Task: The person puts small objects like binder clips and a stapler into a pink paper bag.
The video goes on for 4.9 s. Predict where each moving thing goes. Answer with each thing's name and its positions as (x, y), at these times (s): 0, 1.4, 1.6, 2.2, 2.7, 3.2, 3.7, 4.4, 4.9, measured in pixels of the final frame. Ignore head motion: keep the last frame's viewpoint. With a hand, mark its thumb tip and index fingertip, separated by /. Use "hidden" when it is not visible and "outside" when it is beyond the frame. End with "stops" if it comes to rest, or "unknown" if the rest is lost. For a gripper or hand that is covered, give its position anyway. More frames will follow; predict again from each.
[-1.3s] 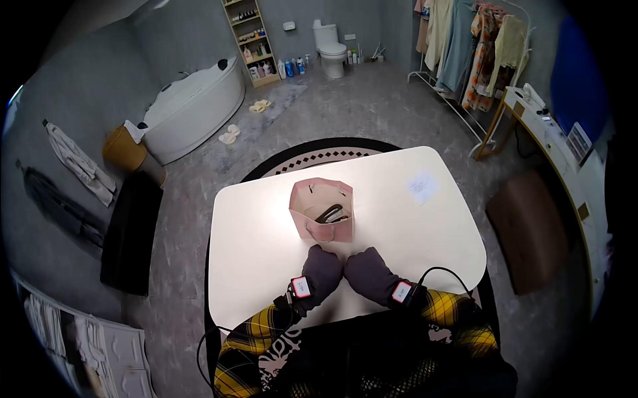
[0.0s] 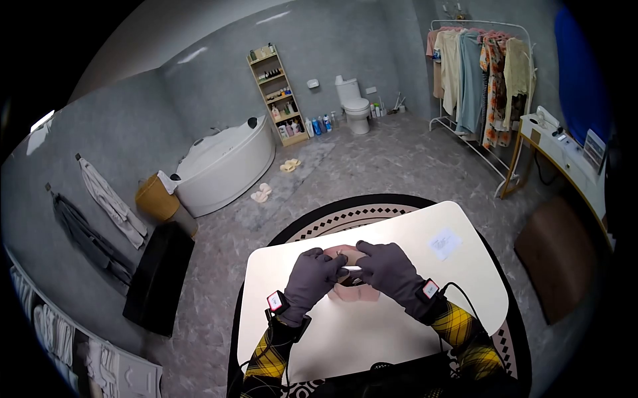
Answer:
left hand: (343, 270)/(345, 258) (343, 254)/(334, 260) (343, 255)/(335, 258) (339, 261)/(334, 256) (343, 267)/(338, 267) (342, 268)/(337, 267) (345, 269)/(340, 268) (343, 271)/(340, 266) (333, 266)/(330, 264)
right hand: (362, 271)/(364, 263) (359, 256)/(355, 241) (358, 256)/(356, 242) (368, 260)/(364, 242) (366, 272)/(362, 254) (365, 272)/(362, 261) (365, 273)/(360, 262) (371, 276)/(366, 265) (360, 269)/(354, 254)

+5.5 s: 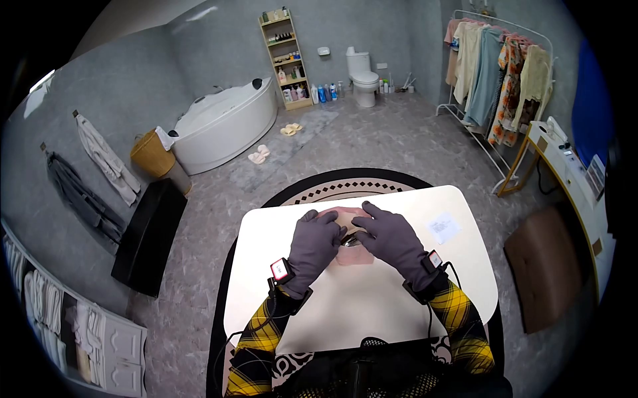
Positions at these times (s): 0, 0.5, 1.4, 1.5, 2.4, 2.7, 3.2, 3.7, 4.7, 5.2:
left hand: (339, 230)/(335, 229) (339, 230)/(338, 225) (331, 236)/(339, 220) (331, 237)/(339, 220) (335, 235)/(336, 228) (339, 236)/(337, 232) (341, 239)/(335, 234) (298, 251)/(296, 246) (306, 272)/(312, 269) (303, 269)/(311, 267)
right hand: (361, 234)/(358, 219) (363, 232)/(362, 216) (364, 232)/(362, 217) (364, 232)/(361, 216) (362, 236)/(360, 221) (362, 237)/(362, 225) (367, 235)/(369, 229) (407, 244)/(403, 236) (412, 253)/(406, 250) (411, 254)/(405, 250)

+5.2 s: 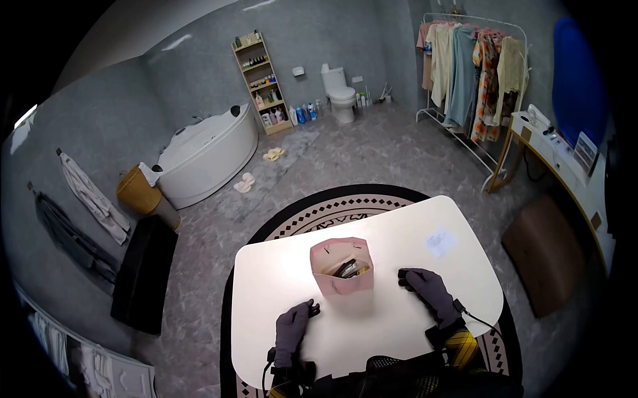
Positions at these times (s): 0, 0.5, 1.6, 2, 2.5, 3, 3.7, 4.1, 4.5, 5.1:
left hand: (302, 302)/(309, 299) (344, 251)/(336, 254) (355, 265)/(346, 261) (359, 263)/(347, 259) (354, 266)/(339, 258) (348, 254)/(348, 245) (346, 257)/(347, 254) stops
right hand: (409, 273)/(403, 269) (369, 272)/(367, 243) (357, 284)/(361, 277) (358, 283)/(359, 275) (359, 281)/(359, 274) (357, 282)/(358, 273) (359, 281)/(355, 269) (356, 286)/(355, 273) stops

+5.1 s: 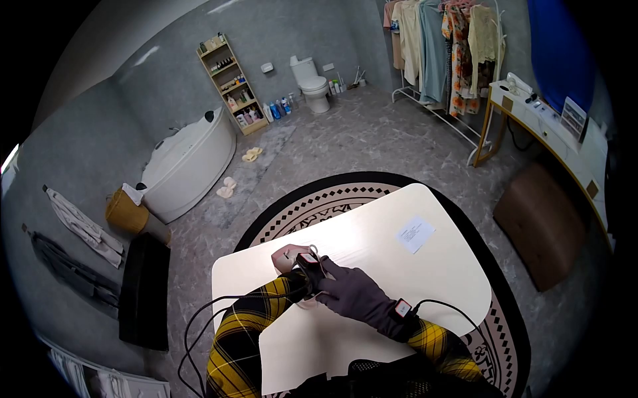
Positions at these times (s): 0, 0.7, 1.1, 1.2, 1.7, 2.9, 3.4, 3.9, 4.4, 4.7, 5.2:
white tape roll: hidden hidden (313, 263) (305, 263) (289, 295) (331, 338) stops
left hand: (316, 262)/(315, 255) (312, 261)/(312, 253) (316, 270)/(307, 258) (311, 269)/(301, 259) (293, 301)/(289, 285) (318, 342)/(312, 327) (231, 336)/(247, 326) (220, 340)/(240, 333) (223, 337)/(246, 337) (277, 345)/(278, 343) (330, 343)/(316, 325)
right hand: (321, 296)/(320, 283) (324, 292)/(319, 281) (328, 286)/(319, 271) (329, 284)/(322, 270) (305, 304)/(296, 277) (359, 328)/(344, 317) (413, 275)/(408, 263) (436, 262)/(426, 257) (419, 275)/(413, 270) (376, 313)/(366, 302) (348, 337)/(344, 323)

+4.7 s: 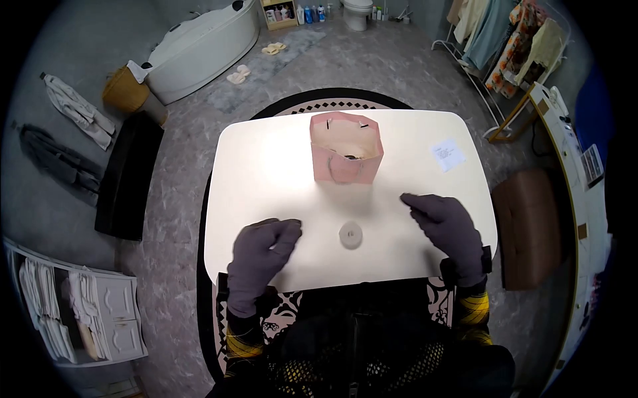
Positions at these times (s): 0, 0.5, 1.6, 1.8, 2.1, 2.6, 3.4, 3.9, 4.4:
white tape roll: (351, 235) (349, 234) (350, 146) (349, 141) (347, 144) hidden hidden hidden hidden
left hand: (297, 228)/(294, 227) (341, 243)/(332, 218) (347, 165)/(338, 118) (350, 157)/(340, 128) (348, 150)/(337, 131) (348, 150)/(337, 133) (328, 223)/(323, 213) stops
right hand: (413, 214)/(406, 198) (362, 240)/(362, 222) (366, 165)/(362, 122) (367, 149)/(365, 128) (365, 148)/(364, 131) (364, 152)/(360, 131) (374, 222)/(363, 204) (383, 213)/(376, 197) (386, 212)/(378, 197)

